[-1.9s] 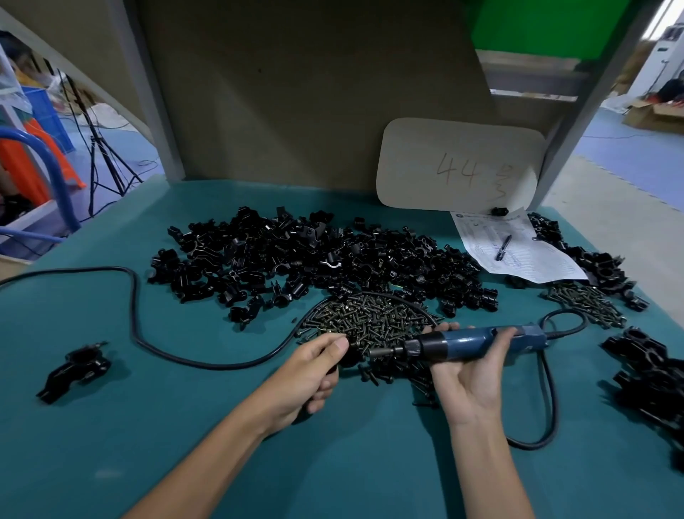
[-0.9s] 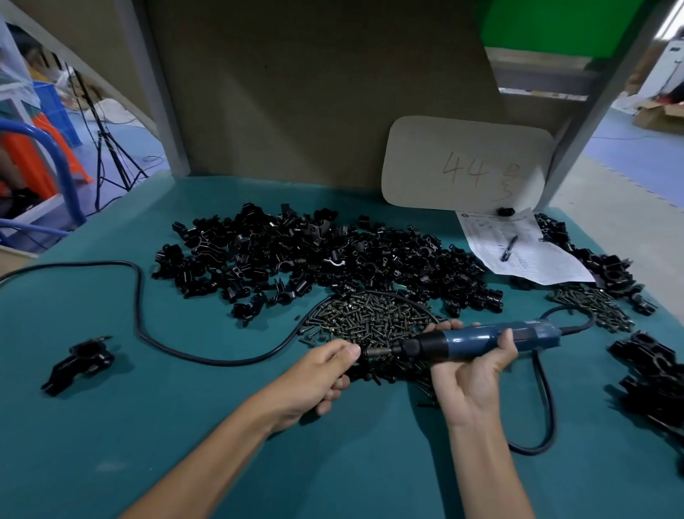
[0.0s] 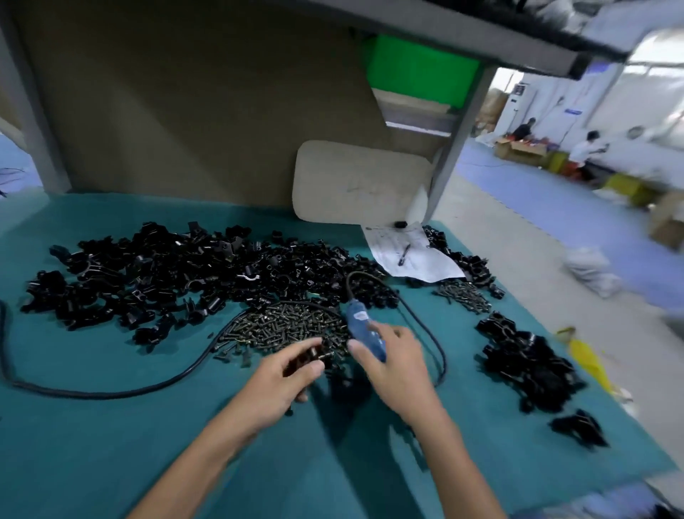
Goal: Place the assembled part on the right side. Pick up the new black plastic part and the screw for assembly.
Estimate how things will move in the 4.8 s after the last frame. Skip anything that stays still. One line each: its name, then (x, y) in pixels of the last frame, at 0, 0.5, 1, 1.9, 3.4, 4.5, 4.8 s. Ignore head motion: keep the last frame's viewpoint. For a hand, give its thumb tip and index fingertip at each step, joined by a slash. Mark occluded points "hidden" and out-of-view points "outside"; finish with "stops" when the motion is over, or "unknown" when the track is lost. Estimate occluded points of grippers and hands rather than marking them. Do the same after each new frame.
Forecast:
blue electric screwdriver: (370, 342) (380, 357) stops
black plastic clamp assembly: (308, 361) (524, 332) hidden hidden hidden hidden hidden
black plastic clamp body: hidden hidden hidden (177, 297) (234, 351) (226, 347) (241, 337)
small black plastic clamp piece: hidden hidden hidden hidden hidden (291, 317) (294, 335)
left hand: (321, 362)/(326, 337) (323, 348)/(327, 332) (202, 319)/(187, 290) (188, 283)/(191, 294) (258, 354)/(236, 333) (242, 340)/(235, 335) (262, 333)/(262, 307)
right hand: (349, 344)/(360, 331) (514, 329)/(528, 331) (474, 316)/(485, 302) (317, 350)/(314, 342) (290, 297)/(297, 287) (297, 309)/(286, 300) (298, 319)/(296, 312)

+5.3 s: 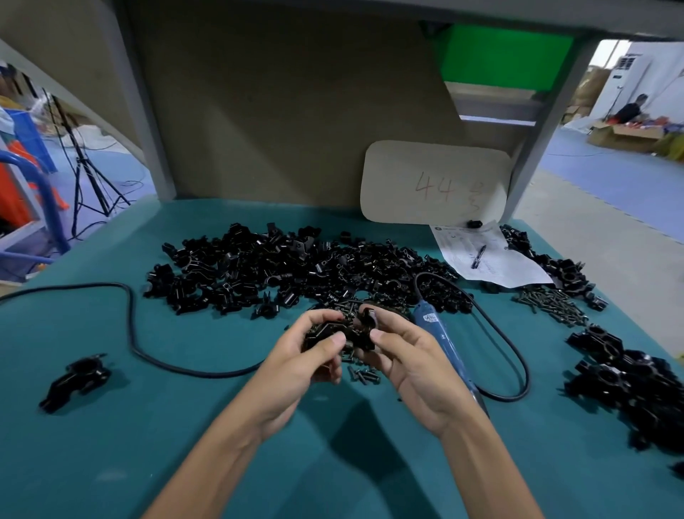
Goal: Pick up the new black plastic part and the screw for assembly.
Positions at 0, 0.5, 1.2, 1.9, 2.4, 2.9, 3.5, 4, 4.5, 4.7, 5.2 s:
black plastic clamp body: (326, 335) (332, 337) (339, 335) (338, 328) (342, 325) (343, 327) (337, 329) (316, 346) (319, 359) (320, 361) (324, 364)
small black plastic clamp piece: (366, 330) (360, 331) (360, 327) (360, 316) (360, 310) (359, 313) (355, 315) hidden hidden hidden hidden
dark metal screw: hidden hidden hidden hidden hidden hidden hidden (363, 361) (355, 351) (342, 353) (343, 353)
left hand: (349, 341)/(347, 318) (351, 341)/(354, 323) (355, 331)/(353, 302) (359, 331)/(361, 304) (362, 328)/(362, 298) (363, 332)/(357, 298) (355, 332)/(354, 303) (333, 341)/(327, 317) (332, 358)/(327, 336) (332, 360)/(328, 337) (337, 365)/(332, 341)
right hand: (368, 333)/(358, 311) (367, 332)/(353, 317) (367, 318)/(345, 312) (369, 323)/(357, 308) (372, 319)/(362, 311) (371, 321)/(363, 316) (365, 321)/(359, 316) (361, 362)/(357, 350) (365, 343)/(357, 347) (352, 350)/(341, 351) (345, 346)/(344, 352)

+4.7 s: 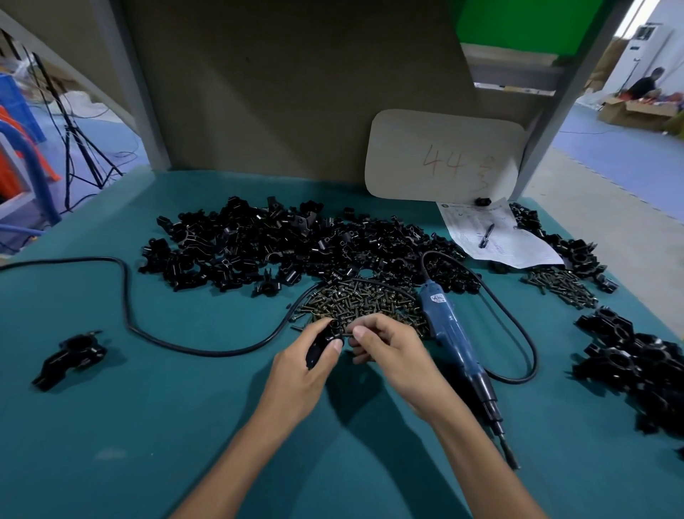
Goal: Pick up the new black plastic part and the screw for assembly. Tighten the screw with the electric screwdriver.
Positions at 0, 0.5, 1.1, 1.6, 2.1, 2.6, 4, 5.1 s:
blue electric screwdriver: (463, 355) (463, 355) (463, 355) (459, 352) (460, 318) (443, 316) (440, 321) (487, 315)
black plastic clamp body: (324, 341) (329, 344) (325, 344) (330, 346) (332, 348) (331, 349) (336, 352) (311, 337)
left hand: (337, 341)/(332, 317) (343, 346)/(336, 321) (338, 346)/(336, 324) (344, 346)/(341, 325) (346, 349)/(342, 329) (344, 349)/(341, 331) (349, 352)/(346, 331) (301, 319)/(316, 309)
right hand: (358, 330)/(347, 332) (350, 327)/(349, 332) (344, 326)/(353, 351) (431, 343)/(456, 310) (499, 289)/(474, 291) (472, 288)/(455, 292) (458, 296)/(452, 299) (458, 300)/(487, 290)

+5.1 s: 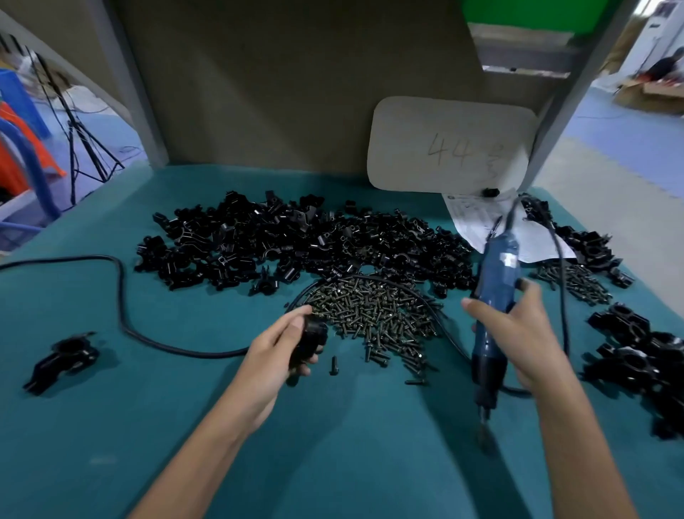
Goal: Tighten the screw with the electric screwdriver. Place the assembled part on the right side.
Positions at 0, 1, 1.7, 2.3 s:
blue electric screwdriver: (493, 316) (473, 358) stops
black plastic clamp body: (308, 338) (314, 351) (325, 358) (332, 362)
dark metal screw: hidden (358, 335) (339, 342) (347, 350)
left hand: (297, 320)/(313, 309) (332, 346)/(331, 330) (338, 359)/(341, 335) (348, 364)/(351, 342)
right hand: (462, 299)/(493, 287) (370, 332)/(356, 331) (342, 335)/(340, 346) (348, 349)/(348, 353)

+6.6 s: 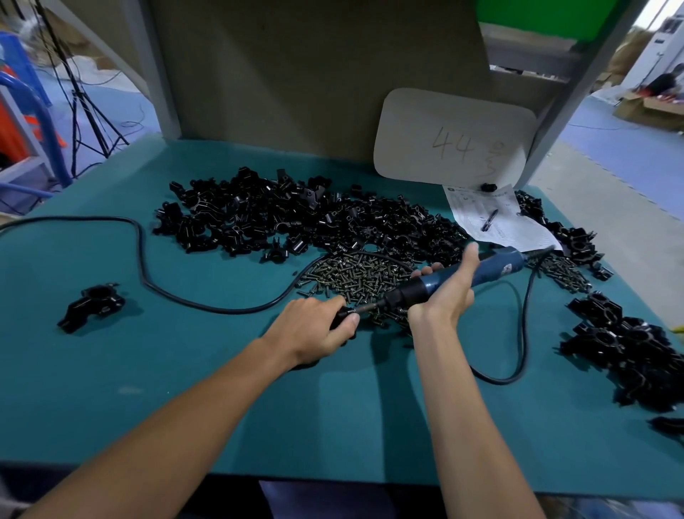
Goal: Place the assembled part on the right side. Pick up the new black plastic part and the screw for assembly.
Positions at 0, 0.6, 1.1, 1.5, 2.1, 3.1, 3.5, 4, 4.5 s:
blue electric screwdriver: (444, 282) (477, 305) (470, 306) stops
black plastic clamp body: (341, 318) (311, 256) (401, 279) (482, 301) (610, 308) hidden hidden hidden hidden
black plastic clamp body: hidden hidden hidden hidden hidden (262, 217) (299, 234) (329, 244) (328, 244)
small black plastic clamp piece: hidden hidden hidden hidden hidden hidden (389, 252) (364, 249) (351, 254)
left hand: (355, 315)/(336, 319) (323, 246)/(307, 273) (408, 290)/(402, 265) (350, 266)/(346, 245) (247, 254)/(241, 224) (287, 221)/(279, 206) (317, 250)/(311, 214) (354, 263)/(358, 240) (327, 237)/(342, 235)
right hand: (464, 245)/(451, 264) (447, 291)/(463, 304) (409, 274)/(405, 260) (499, 299)/(494, 293) (596, 312)/(635, 306) (405, 245)/(407, 238) (393, 257)/(390, 251) (372, 261)/(364, 238) (360, 254)/(353, 245)

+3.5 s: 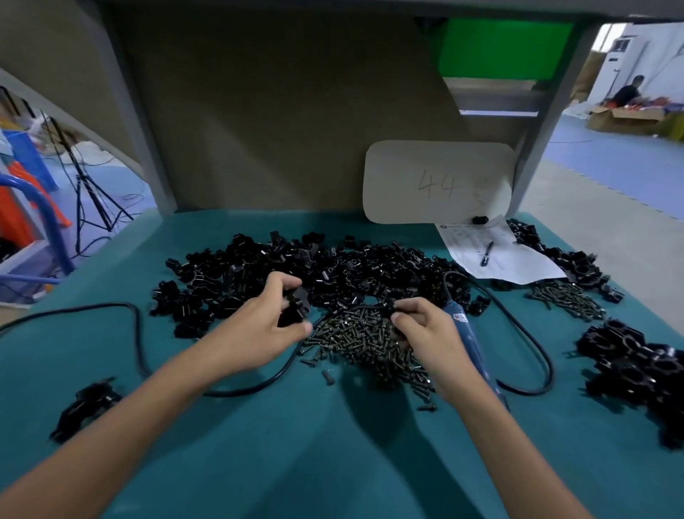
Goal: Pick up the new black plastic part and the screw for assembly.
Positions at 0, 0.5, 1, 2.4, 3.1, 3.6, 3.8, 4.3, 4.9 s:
black plastic clamp body: (294, 306) (325, 319) (324, 314) (325, 329) (332, 322) (332, 320) (335, 320) (336, 321) (324, 312)
small black plastic clamp piece: (389, 310) (361, 316) (349, 323) (355, 318) (363, 310) (364, 307) (367, 308) (367, 310) (342, 302)
left hand: (314, 321)/(305, 284) (352, 337)/(354, 310) (323, 307)/(337, 303) (355, 335)/(353, 308) (370, 333)/(371, 291) (371, 334)/(371, 288) (373, 333)/(373, 288) (375, 332)/(372, 290) (348, 323)/(341, 286)
right hand: (394, 315)/(390, 309) (371, 328)/(360, 305) (358, 324)/(350, 312) (361, 323)/(353, 315) (368, 316)/(361, 304) (368, 315)/(362, 303) (371, 316)/(367, 307) (371, 317)/(370, 312) (334, 370)/(338, 368)

